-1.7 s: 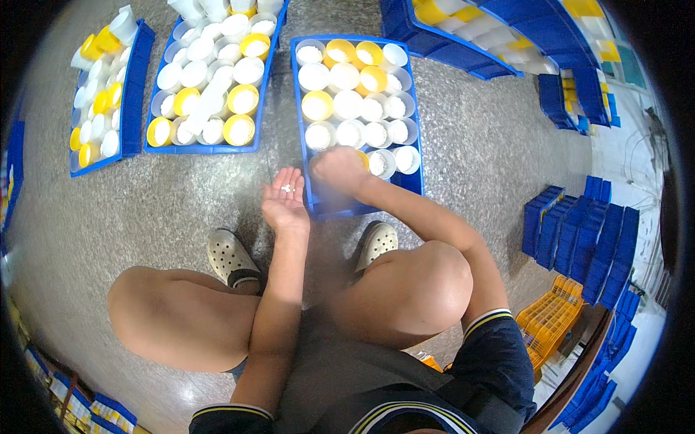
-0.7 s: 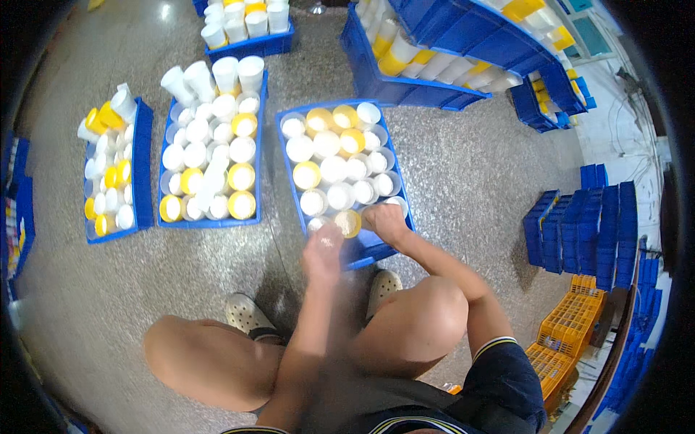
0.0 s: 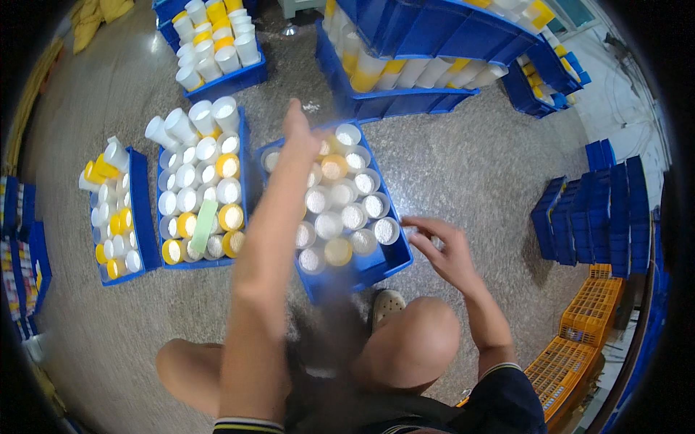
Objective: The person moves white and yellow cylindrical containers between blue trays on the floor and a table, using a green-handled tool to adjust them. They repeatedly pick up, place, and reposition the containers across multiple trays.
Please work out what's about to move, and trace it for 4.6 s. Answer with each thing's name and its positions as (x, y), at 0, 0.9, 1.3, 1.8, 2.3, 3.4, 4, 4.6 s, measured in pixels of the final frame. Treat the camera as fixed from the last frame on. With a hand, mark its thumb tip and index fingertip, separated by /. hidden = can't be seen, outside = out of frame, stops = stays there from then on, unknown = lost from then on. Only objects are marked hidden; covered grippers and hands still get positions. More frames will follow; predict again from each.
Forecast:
translucent plastic cup stack: hidden hidden hidden hidden hidden (363, 334) (366, 305) (319, 288)
translucent plastic cup: hidden hidden hidden hidden hidden (482, 285) (394, 256) (394, 256)
left hand: (297, 103)/(302, 115) (350, 412)/(355, 397) (527, 374)/(521, 362) outside unknown
right hand: (409, 245)/(405, 227) (413, 430)/(417, 429) unknown

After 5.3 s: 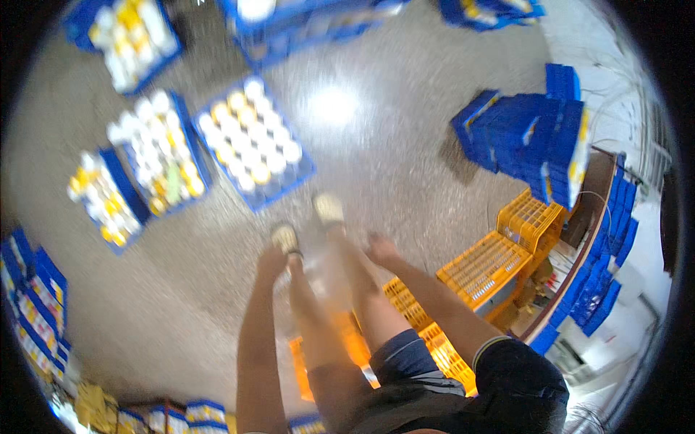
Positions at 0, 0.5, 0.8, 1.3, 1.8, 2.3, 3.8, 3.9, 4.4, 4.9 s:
blue tray of empty white and yellow cups: (571, 152) (571, 152) (571, 152) (571, 152) (571, 152) (571, 152) (572, 151) (581, 159) (588, 171) (599, 186)
green air blow gun: hidden hidden hidden hidden hidden hidden (607, 255) (607, 255) (607, 255) (619, 242)
right hand: (362, 249)/(367, 234) (449, 265)/(446, 264) (477, 188)/(472, 183) (511, 145)/(503, 149) (484, 178)/(473, 180) (475, 210)/(461, 214) (584, 283)/(584, 284) (598, 263)/(597, 262) (595, 232)/(593, 235) (616, 238)/(612, 236)

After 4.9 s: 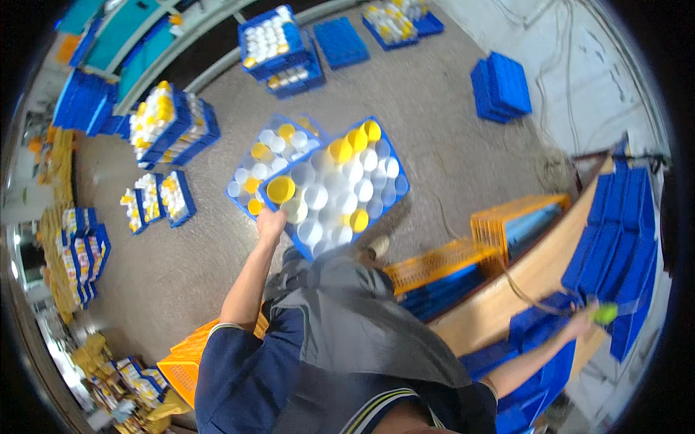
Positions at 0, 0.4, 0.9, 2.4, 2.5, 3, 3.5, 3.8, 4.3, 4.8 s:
blue tray of empty white and yellow cups: (335, 187) (334, 190) (322, 188) (329, 204) (324, 199) (306, 199) (225, 223) (176, 243) (152, 253) (140, 203)
green air blow gun: (603, 314) (350, 246) (386, 213) (376, 247) (374, 251) (418, 174) (311, 199) (226, 241) (185, 263) (164, 218)
left hand: (283, 212)/(276, 212) (297, 208)/(276, 194) (285, 208)/(270, 205) (290, 216)/(269, 208) (286, 216)/(267, 211) (267, 239)/(265, 237) (222, 272)/(219, 266) (186, 279)/(184, 275) (168, 278)/(169, 283) (153, 233)/(149, 236)
right hand: (592, 304)/(587, 302) (347, 257)/(367, 255) (381, 224)/(402, 222) (379, 259)/(396, 246) (380, 260)/(397, 247) (418, 184)/(435, 180) (319, 206)/(346, 198) (233, 247)/(252, 231) (189, 265)/(197, 249) (165, 223)/(173, 211)

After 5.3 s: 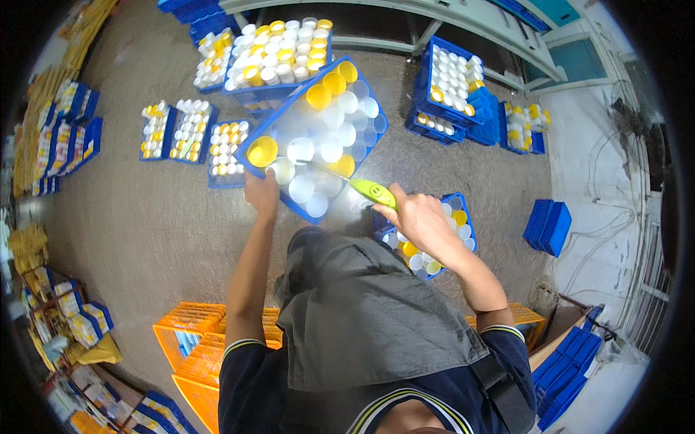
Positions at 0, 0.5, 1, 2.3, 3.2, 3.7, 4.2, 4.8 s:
blue tray of empty white and yellow cups: (315, 139) (308, 75) (254, 9) outside stops
blue tray of empty white and yellow cups: (430, 239) (430, 239) (430, 239) (431, 242) (426, 207) (386, 222) (384, 255) (367, 262)
green air blow gun: (374, 193) (430, 59) (445, 100) (433, 345) (414, 278) (453, 281) (450, 284) (406, 299)
left hand: (270, 169)/(250, 163) (245, 92)/(241, 87) (222, 36)/(225, 40) (374, 256)/(375, 257) (363, 205)/(353, 205) (312, 222)/(310, 209) (311, 254)/(307, 241) (311, 267)/(290, 246)
right hand: (380, 208)/(398, 199) (429, 70)/(447, 76) (442, 103)/(456, 110) (424, 335)/(434, 334) (410, 293)/(418, 294) (445, 289)/(454, 290) (445, 298)/(452, 296) (407, 314)/(418, 305)

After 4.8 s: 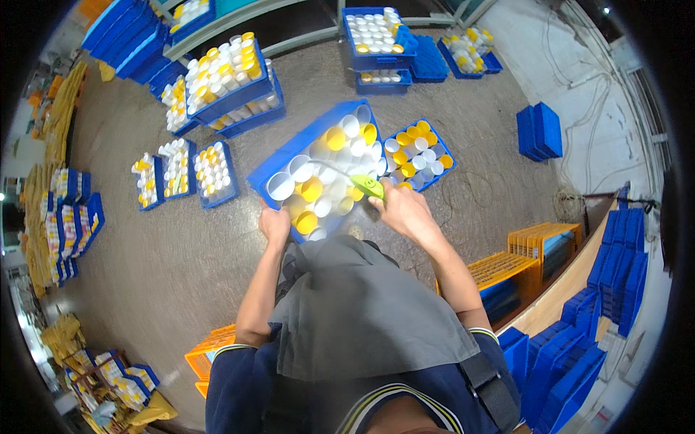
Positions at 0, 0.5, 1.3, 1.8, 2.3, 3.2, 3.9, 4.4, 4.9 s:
blue tray of empty white and yellow cups: (320, 171) (314, 175) (294, 171) (299, 170) (302, 166) (265, 107) (265, 67) (250, 34) outside
green air blow gun: (367, 186) (351, 206) (370, 192) (413, 157) (401, 177) (326, 154) (356, 47) (361, 28) (365, 25)
left hand: (283, 209)/(261, 198) (283, 203)/(257, 197) (269, 217)/(264, 220) (264, 225)/(261, 221) (264, 222)/(262, 219) (252, 154)/(252, 160) (232, 105)/(231, 109) (223, 74)/(223, 78) (238, 20)/(242, 23)
right hand: (374, 200)/(387, 191) (356, 218)/(368, 209) (377, 204)/(389, 196) (412, 165)/(425, 166) (405, 190)/(418, 187) (334, 165)/(349, 160) (356, 53)/(368, 49) (362, 29)/(373, 31) (362, 25)/(374, 29)

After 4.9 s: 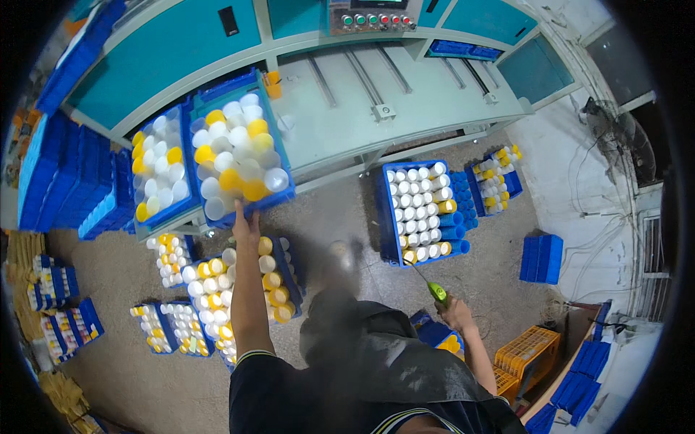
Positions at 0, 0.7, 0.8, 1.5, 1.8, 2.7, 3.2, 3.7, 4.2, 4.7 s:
blue tray of empty white and yellow cups: (239, 152) (228, 124) (228, 124) (228, 124) (228, 124) hidden hidden hidden hidden hidden
green air blow gun: (438, 292) (442, 300) (442, 302) (433, 363) outside outside outside outside outside outside
left hand: (240, 206)/(247, 204) (341, 39)/(349, 25) (338, 39)/(343, 26) (404, 310)/(418, 301) (399, 419)/(409, 418) outside outside outside outside outside
right hand: (438, 304)/(446, 298) (438, 311)/(449, 308) (436, 311)/(452, 305) (428, 373)/(437, 365) outside outside outside outside outside outside

